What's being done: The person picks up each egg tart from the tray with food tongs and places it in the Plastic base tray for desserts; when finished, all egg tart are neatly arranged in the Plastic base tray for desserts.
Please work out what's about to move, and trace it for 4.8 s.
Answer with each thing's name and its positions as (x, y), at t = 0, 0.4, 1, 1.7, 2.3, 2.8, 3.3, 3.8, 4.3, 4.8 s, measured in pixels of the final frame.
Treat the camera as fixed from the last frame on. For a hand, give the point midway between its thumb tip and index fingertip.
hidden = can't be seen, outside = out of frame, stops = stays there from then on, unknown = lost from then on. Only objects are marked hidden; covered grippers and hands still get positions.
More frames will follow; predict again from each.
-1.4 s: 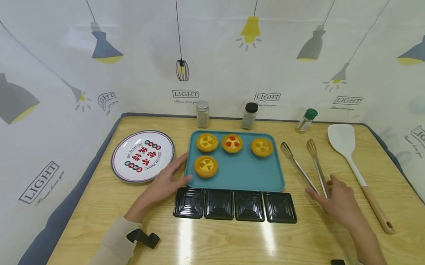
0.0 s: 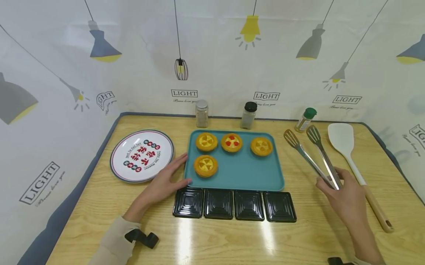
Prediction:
metal food tongs: (317, 159) (304, 159) (296, 162) (295, 162) (295, 162) (241, 196) (226, 205) (227, 204) (266, 151) (261, 151)
egg tart with yellow fruit: (262, 147) (262, 147) (262, 147) (261, 147) (260, 145) (198, 186) (188, 200) stops
right hand: (319, 172) (307, 167) (297, 168) (296, 168) (298, 170) (254, 198) (238, 204) (240, 205) (270, 157) (268, 157)

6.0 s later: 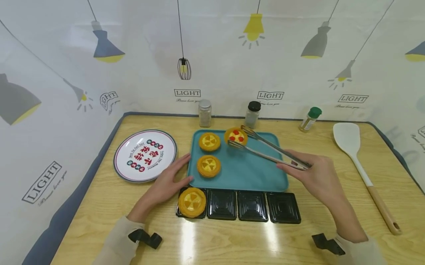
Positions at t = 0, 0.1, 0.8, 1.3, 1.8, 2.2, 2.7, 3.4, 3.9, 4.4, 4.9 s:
metal food tongs: (273, 152) (273, 158) (267, 207) (270, 202) (247, 152) (233, 150) (234, 151) (235, 148) (239, 147) (250, 151) (292, 191)
egg tart with red fruit: (236, 138) (235, 144) (223, 201) stops
egg tart with yellow fruit: (209, 142) (209, 142) (209, 142) (209, 142) (209, 142) (209, 142) (210, 141) (211, 138) (213, 135) (219, 138) (244, 174)
right hand: (278, 159) (282, 164) (281, 207) (281, 203) (256, 159) (241, 155) (241, 155) (242, 153) (246, 152) (260, 157) (303, 196)

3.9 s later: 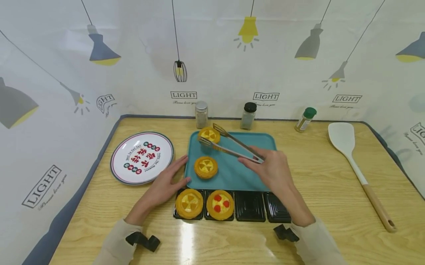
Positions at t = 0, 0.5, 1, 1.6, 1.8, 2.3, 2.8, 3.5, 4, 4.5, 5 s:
metal food tongs: (234, 148) (246, 151) (287, 190) (297, 215) (297, 217) (278, 189) (237, 171) (237, 173) (237, 173) (245, 170) (305, 189)
egg tart with yellow fruit: (209, 136) (215, 139) (240, 174) (250, 202) stops
egg tart with yellow fruit: (206, 168) (206, 168) (206, 168) (206, 168) (206, 168) (206, 168) (206, 168) (206, 166) (205, 167) (209, 158) (259, 164)
right hand: (242, 153) (255, 158) (297, 196) (307, 219) (307, 220) (288, 195) (244, 173) (244, 175) (244, 174) (253, 173) (315, 197)

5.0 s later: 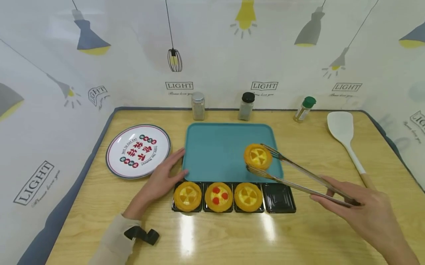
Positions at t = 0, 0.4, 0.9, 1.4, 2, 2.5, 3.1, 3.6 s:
metal food tongs: (304, 180) (338, 211) (334, 217) (333, 217) (338, 217) (339, 169) (328, 158) (324, 161)
egg tart with yellow fruit: (258, 157) (284, 183) (282, 192) stops
right hand: (314, 189) (349, 214) (341, 224) (339, 224) (345, 221) (344, 177) (333, 164) (328, 174)

